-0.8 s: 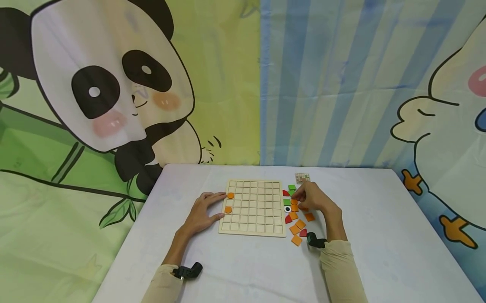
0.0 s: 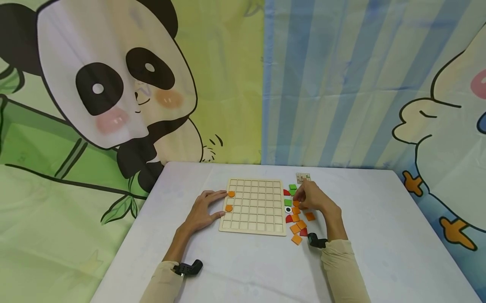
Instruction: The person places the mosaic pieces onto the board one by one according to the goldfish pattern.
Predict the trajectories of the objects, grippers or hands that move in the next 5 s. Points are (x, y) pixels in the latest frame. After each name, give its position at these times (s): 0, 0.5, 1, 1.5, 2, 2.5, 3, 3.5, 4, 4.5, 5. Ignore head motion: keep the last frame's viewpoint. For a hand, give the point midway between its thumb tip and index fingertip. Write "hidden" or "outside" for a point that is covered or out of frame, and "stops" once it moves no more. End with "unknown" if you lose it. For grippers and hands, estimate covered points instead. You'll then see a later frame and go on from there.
orange mosaic tile: (296, 204) (297, 203) (298, 203) (296, 202) (293, 202) (287, 203) (281, 205) (273, 208) (267, 210) (262, 212) (255, 214)
right hand: (295, 204) (295, 203) (297, 204) (293, 204) (290, 204) (284, 205) (279, 207) (270, 210) (265, 212) (260, 214) (253, 216)

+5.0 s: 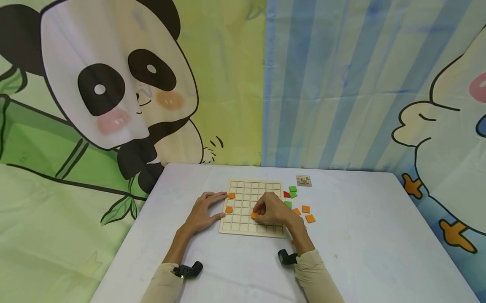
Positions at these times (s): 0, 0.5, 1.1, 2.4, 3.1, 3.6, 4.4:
orange mosaic tile: (255, 215) (248, 217) (244, 217) (237, 218) stops
right hand: (253, 217) (245, 220) (241, 220) (233, 221) (235, 220) (249, 219) (279, 216)

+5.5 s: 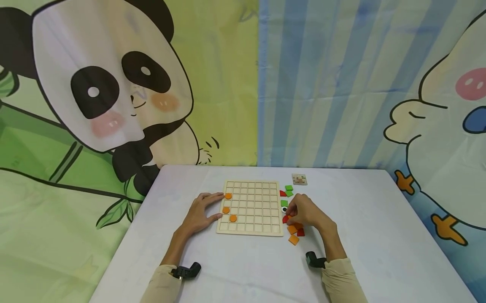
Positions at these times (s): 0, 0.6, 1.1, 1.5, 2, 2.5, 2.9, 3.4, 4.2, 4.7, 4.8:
red quarter-circle mosaic tile: (286, 220) (286, 219) (286, 217) (275, 217) (257, 217) (246, 219) stops
right hand: (285, 221) (284, 221) (285, 220) (273, 218) (255, 218) (245, 219) stops

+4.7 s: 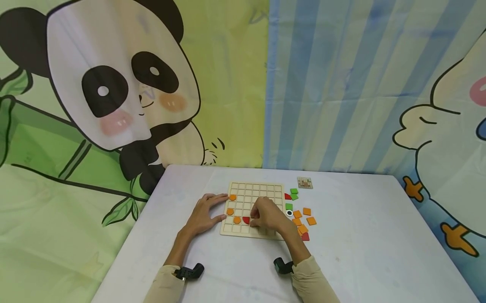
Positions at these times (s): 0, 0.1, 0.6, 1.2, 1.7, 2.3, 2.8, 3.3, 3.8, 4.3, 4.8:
right hand: (248, 223) (248, 222) (252, 218) (266, 213) (275, 212) (285, 213) (289, 214) stops

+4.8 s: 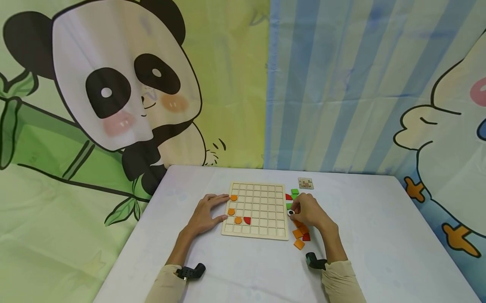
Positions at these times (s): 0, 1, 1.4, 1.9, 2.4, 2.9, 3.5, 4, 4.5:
black-and-white eye tile: (291, 213) (288, 212) (285, 211) (280, 210) (274, 212) (268, 213) (262, 213) (257, 212) (254, 212)
right hand: (289, 216) (287, 214) (284, 214) (279, 214) (272, 216) (266, 216) (261, 216) (256, 215) (252, 214)

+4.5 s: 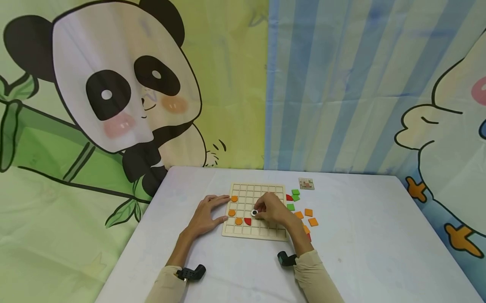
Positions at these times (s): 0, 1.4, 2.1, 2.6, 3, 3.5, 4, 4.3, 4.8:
right hand: (252, 215) (248, 215) (246, 214) (246, 215) (247, 214) (260, 211) (278, 207) (285, 207) (297, 208)

